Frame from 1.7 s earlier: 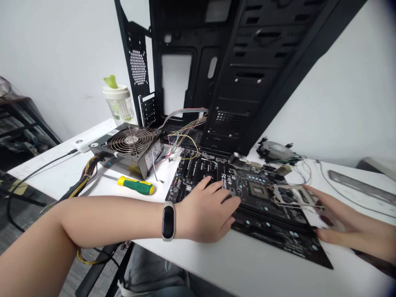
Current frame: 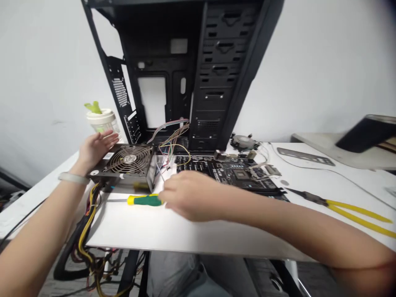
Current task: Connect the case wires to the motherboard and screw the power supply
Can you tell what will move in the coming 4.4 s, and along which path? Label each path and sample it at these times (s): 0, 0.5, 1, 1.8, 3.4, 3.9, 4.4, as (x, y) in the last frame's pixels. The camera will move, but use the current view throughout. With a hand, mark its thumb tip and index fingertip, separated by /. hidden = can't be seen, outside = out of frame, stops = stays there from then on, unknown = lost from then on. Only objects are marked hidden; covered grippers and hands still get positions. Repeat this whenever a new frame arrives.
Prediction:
green and yellow screwdriver: (140, 200) (142, 204) (124, 220) hidden (122, 124) (120, 121) hidden
power supply with fan grille and cables: (127, 166) (130, 170) (133, 175) (140, 183) stops
left hand: (106, 129)/(117, 133) (108, 140)/(120, 143) unknown
right hand: (171, 198)/(170, 199) (153, 213)/(135, 213) (139, 224)/(113, 224) unknown

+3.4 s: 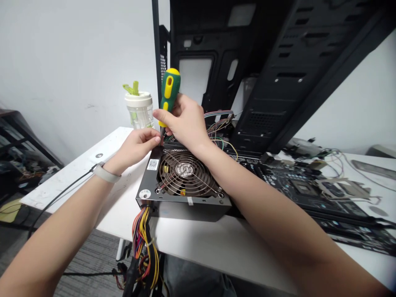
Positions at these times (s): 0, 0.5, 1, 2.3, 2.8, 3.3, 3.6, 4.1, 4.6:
green and yellow screwdriver: (168, 103) (164, 100) hidden (170, 101) (164, 100) (154, 99) (158, 99) (160, 98) (164, 100)
left hand: (165, 140)/(161, 144) (167, 141)/(166, 142) (169, 140)/(165, 142) (167, 142)/(159, 142) (166, 134)/(164, 139) (164, 134)/(159, 137) (166, 135)/(157, 139) (166, 136)/(165, 140) (163, 135)/(165, 136)

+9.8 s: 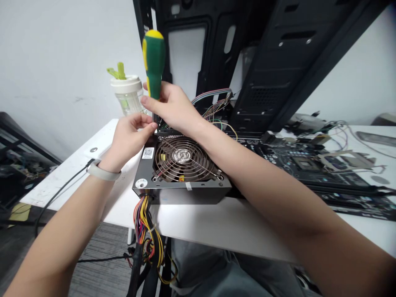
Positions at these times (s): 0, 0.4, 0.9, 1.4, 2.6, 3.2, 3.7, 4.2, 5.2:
green and yellow screwdriver: (154, 76) (153, 76) (143, 76) (149, 76) (158, 70) (165, 62) (169, 64) (107, 100) (118, 102)
left hand: (158, 124)/(153, 127) (159, 126)/(156, 128) (159, 126)/(149, 130) (152, 132)/(155, 128) (154, 133)/(156, 132) (156, 131)/(157, 132) (149, 125)/(153, 126) (129, 164)/(130, 149) (142, 184)/(135, 180)
right hand: (135, 97)/(139, 97) (136, 99)/(139, 89) (137, 106)/(140, 99) (141, 102)/(144, 101) (142, 95)/(148, 93) (150, 86)/(155, 89) (148, 73)/(160, 88) (105, 146)/(116, 153) (97, 139)/(123, 148)

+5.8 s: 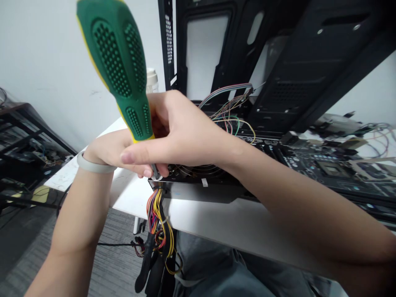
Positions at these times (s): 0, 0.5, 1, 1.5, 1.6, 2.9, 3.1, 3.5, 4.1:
green and yellow screwdriver: (127, 89) (125, 87) (124, 87) (115, 91) (111, 91) (125, 91) (128, 89) (130, 87) (141, 88)
right hand: (117, 148)/(137, 151) (114, 143)/(140, 151) (117, 133)/(138, 143) (118, 144)/(137, 145) (116, 149)/(145, 146) (129, 133)/(128, 124) (135, 128)/(121, 117) (129, 139)/(130, 127) (130, 136)/(121, 117)

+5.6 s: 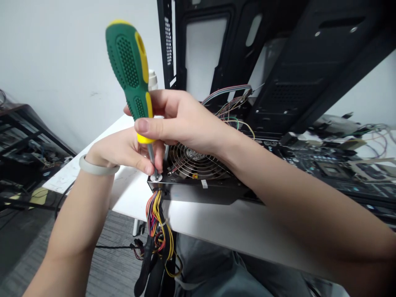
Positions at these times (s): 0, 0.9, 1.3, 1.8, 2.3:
green and yellow screwdriver: (135, 91) (148, 91) (139, 89) (132, 88) (131, 88)
left hand: (154, 174)/(157, 171) (154, 173)/(163, 167) (154, 172)/(157, 166) (154, 173)/(160, 163) (155, 170)/(167, 159)
right hand: (127, 124)/(125, 114) (131, 130)/(116, 106) (127, 128)/(116, 109) (133, 121)/(114, 108) (136, 124)/(113, 109)

